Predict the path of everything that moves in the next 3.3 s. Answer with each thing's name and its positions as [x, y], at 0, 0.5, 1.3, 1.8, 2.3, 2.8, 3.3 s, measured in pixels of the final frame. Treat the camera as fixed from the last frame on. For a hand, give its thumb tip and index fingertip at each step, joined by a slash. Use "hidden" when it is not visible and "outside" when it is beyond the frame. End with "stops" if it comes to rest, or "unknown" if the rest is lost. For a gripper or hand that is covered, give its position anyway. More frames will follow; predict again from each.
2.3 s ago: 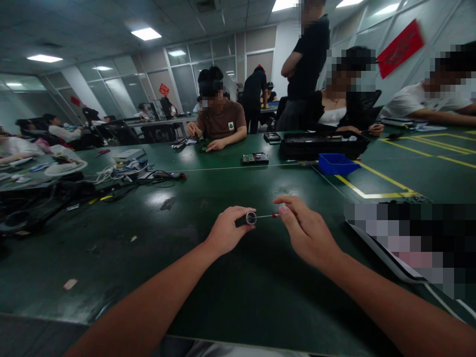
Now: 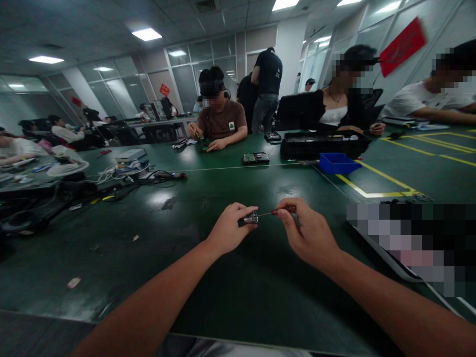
dark cylindrical socket with metal rim: [249, 218] [249, 218] [247, 220] [247, 216] [248, 219] [247, 219] [234, 207]
left hand: [255, 225]/[258, 208] [253, 226]/[257, 208] [253, 227]/[257, 212] [252, 225]/[256, 208] [252, 226]/[258, 210] [250, 225]/[256, 210] [239, 210]/[239, 199]

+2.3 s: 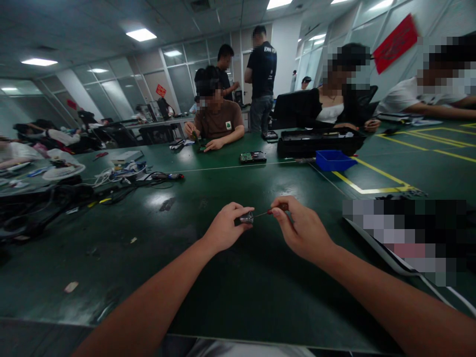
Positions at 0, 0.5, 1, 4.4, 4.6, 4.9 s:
dark cylindrical socket with metal rim: [245, 218] [244, 218] [231, 206] hidden hidden hidden
dark cylindrical socket with metal rim: hidden hidden hidden hidden [77, 216] [192, 206]
left hand: [249, 225]/[255, 209] [247, 224]/[253, 209] [237, 210]/[237, 199] unknown

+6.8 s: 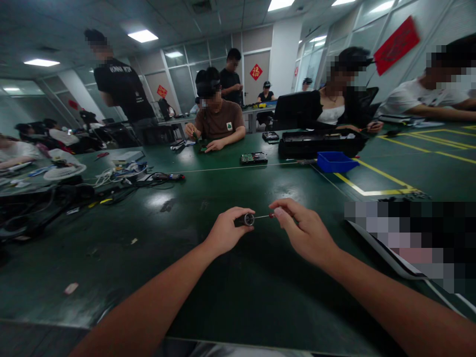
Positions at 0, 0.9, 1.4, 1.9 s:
small red-handled screwdriver: [273, 215] [280, 205] [275, 211] [275, 210]
dark cylindrical socket with metal rim: [245, 220] [246, 218] [246, 221] [239, 210]
left hand: [252, 228]/[256, 214] [251, 227]/[256, 209] [251, 228]/[257, 211] [244, 216]/[246, 204]
right hand: [276, 209]/[268, 212] [287, 195]/[282, 199] [280, 205]/[276, 208] [279, 205]/[275, 208]

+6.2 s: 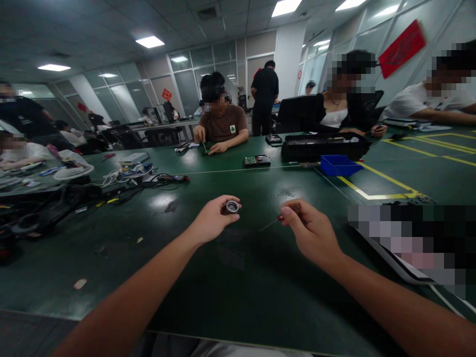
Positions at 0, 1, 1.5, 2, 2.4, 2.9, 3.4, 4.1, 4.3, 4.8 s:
small red-handled screwdriver: [281, 217] [278, 217] [276, 216] [276, 214] [284, 206] [280, 211] stops
dark cylindrical socket with metal rim: [231, 207] [253, 222] [249, 220] [248, 217] [250, 219] [250, 220] [250, 220] [247, 223] [250, 234] [252, 240]
small round socket insert: hidden hidden hidden hidden hidden hidden [259, 221] [259, 241] stops
left hand: [239, 218]/[240, 203] [261, 231]/[263, 216] [256, 227]/[259, 211] [254, 225]/[256, 211] [256, 226]/[259, 213] [257, 229]/[259, 212] [255, 228]/[259, 213] [258, 231]/[256, 218] [262, 242]/[263, 234] [258, 249]/[263, 242]
right hand: [282, 209]/[279, 213] [278, 213]/[279, 211] [280, 211]/[273, 214] [281, 208]/[278, 204] [291, 195]/[286, 202] [286, 206]/[282, 206] [282, 211]/[278, 213] stops

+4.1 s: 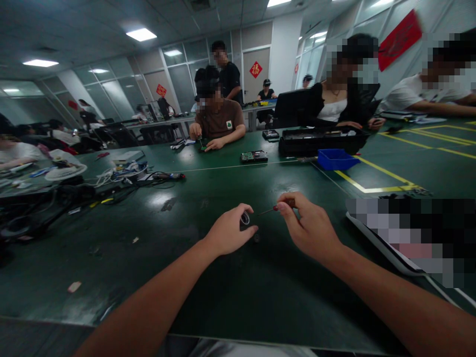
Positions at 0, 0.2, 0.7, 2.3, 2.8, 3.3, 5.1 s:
dark cylindrical socket with metal rim: [244, 220] [248, 231] [250, 237] hidden hidden hidden hidden
left hand: [256, 227]/[253, 215] [260, 239]/[261, 231] [256, 246]/[260, 238] unknown

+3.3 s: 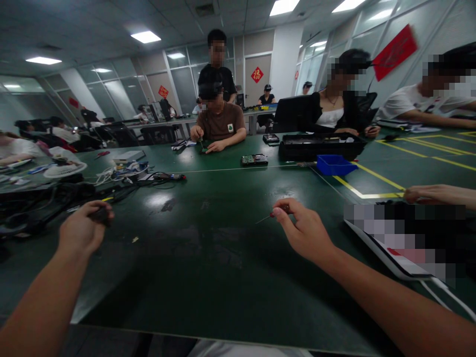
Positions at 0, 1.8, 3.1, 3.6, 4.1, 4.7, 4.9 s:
small red-handled screwdriver: [273, 214] [273, 217] [271, 217] [271, 218] [271, 216] [276, 219] [284, 218]
dark cylindrical socket with metal rim: hidden hidden hidden hidden [57, 233] [242, 212] [249, 217]
right hand: [275, 209]/[272, 210] [275, 210]/[271, 213] [273, 211]/[271, 213] [273, 211]/[270, 214] [273, 210]/[270, 211] [273, 211]/[276, 216] [283, 208]/[283, 214]

